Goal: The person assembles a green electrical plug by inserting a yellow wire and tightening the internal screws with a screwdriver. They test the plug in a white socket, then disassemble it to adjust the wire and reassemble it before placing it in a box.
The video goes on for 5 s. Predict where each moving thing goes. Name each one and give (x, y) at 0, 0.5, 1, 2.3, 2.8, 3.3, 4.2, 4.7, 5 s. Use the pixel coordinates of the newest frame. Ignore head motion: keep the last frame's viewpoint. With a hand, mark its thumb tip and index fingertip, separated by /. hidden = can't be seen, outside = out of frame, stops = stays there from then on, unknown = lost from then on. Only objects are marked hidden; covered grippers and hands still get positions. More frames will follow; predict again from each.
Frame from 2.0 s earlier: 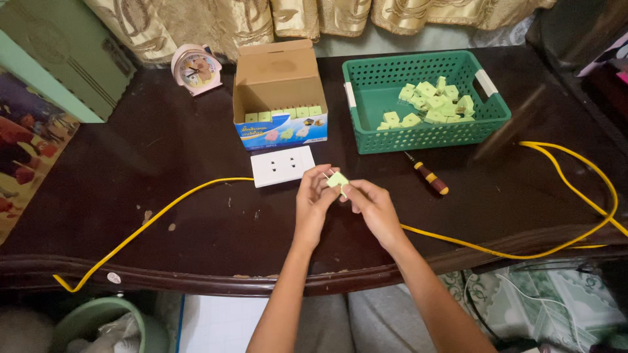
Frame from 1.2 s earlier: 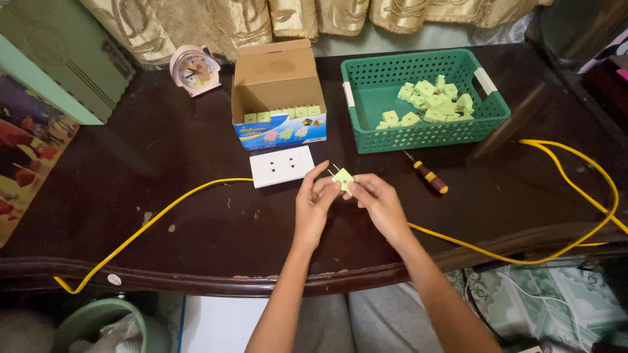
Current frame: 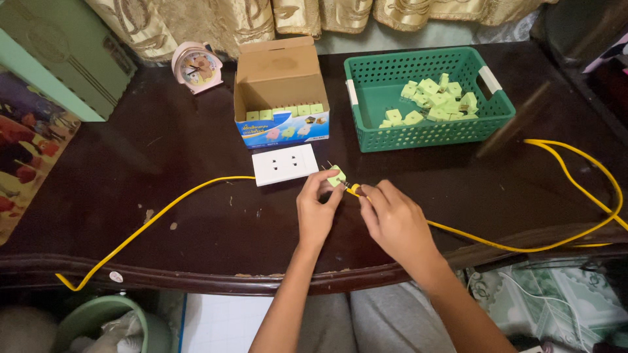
light green electrical plug: (337, 176) (341, 179) (343, 182) (343, 173) (332, 164) (317, 166) (319, 168) (323, 171) (328, 172)
maroon and yellow screwdriver: (362, 192) (377, 184) (377, 184) (416, 169) stops
long looped yellow wire: (525, 250) (528, 257) (527, 260) (523, 257) (516, 251) (506, 248) (507, 255) (507, 259) (509, 269)
left hand: (342, 187)/(337, 172) (349, 188)/(344, 173) (344, 186)/(345, 173) (342, 180)/(342, 166) (336, 177)/(326, 162) (320, 175)/(315, 165) (319, 176)/(318, 168) (321, 176)/(323, 168) (325, 176)/(330, 171)
right hand: (362, 200)/(363, 193) (375, 180)/(385, 177) (369, 182)/(384, 170) (352, 178)/(346, 171) (340, 188)/(334, 164) (351, 178)/(348, 168) (344, 184)/(343, 178) (341, 173)/(338, 171) (334, 174)/(331, 171)

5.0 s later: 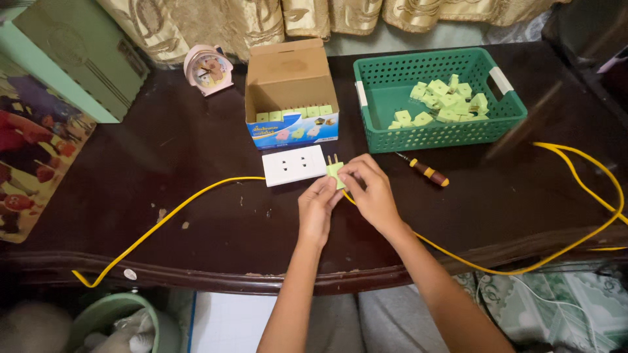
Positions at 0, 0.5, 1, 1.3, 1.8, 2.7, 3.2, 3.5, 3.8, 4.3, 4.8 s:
maroon and yellow screwdriver: (425, 170) (425, 170) (383, 185) (370, 192) (369, 193) (368, 188) (367, 190) (368, 197) (367, 190) (369, 194) (371, 196)
left hand: (333, 178)/(338, 173) (338, 180)/(344, 176) (335, 179)/(339, 175) (335, 181)/(337, 175) (341, 182)/(339, 174) (341, 181)/(340, 175) (343, 183)/(341, 177) stops
right hand: (342, 175)/(339, 173) (380, 167)/(387, 157) (378, 189)/(379, 174) (361, 196)/(365, 190) (358, 199)/(367, 184) (360, 191)/(364, 181) (361, 191)/(364, 184) (360, 199)/(368, 182) (361, 190)/(366, 185) (360, 196)/(369, 188) (362, 197)/(372, 185)

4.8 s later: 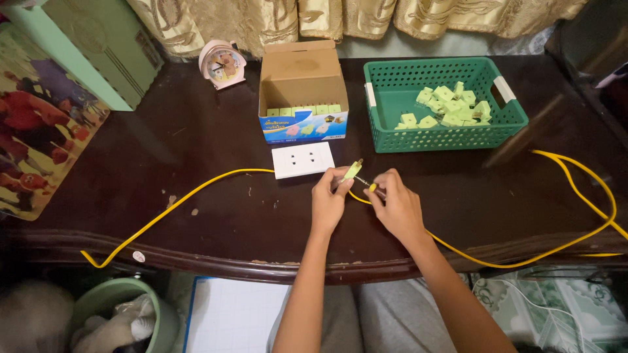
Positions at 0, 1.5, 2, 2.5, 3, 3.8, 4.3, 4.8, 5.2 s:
light green electrical plug: (352, 172) (353, 172) (350, 170) (350, 169) (342, 167) (346, 172) (322, 148) (315, 147) (315, 147)
maroon and yellow screwdriver: (377, 190) (376, 191) (371, 199) (375, 201) (421, 167) (427, 172) stops
long looped yellow wire: (522, 264) (519, 268) (519, 265) (517, 267) (515, 269) (519, 268) (497, 217) (487, 225) (486, 225)
left hand: (352, 178)/(351, 174) (352, 179)/(352, 174) (347, 177)/(347, 170) (348, 177)/(346, 169) (347, 173)/(339, 160) (350, 180)/(339, 158) (325, 170)/(278, 147) stops
right hand: (367, 193)/(377, 181) (365, 191)/(373, 189) (364, 178)/(364, 199) (366, 179)/(366, 198) (407, 174)/(418, 163) (362, 173)/(351, 165) (316, 148)/(324, 142) (306, 154)/(315, 145) (306, 154)/(316, 143)

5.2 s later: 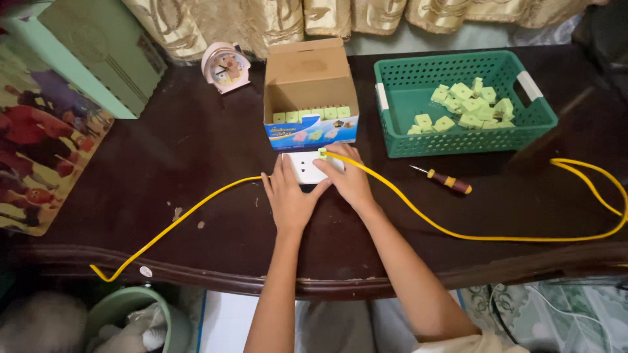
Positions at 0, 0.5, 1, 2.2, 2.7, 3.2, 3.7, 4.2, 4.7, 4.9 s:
right hand: (314, 162)/(323, 150) (315, 162)/(327, 151) (314, 162)/(325, 150) (315, 163)/(327, 146) (316, 161)/(328, 146) (316, 159)/(328, 147) (322, 158)/(334, 143) (316, 162)/(326, 146) (317, 166)/(325, 154) (317, 167)/(327, 154)

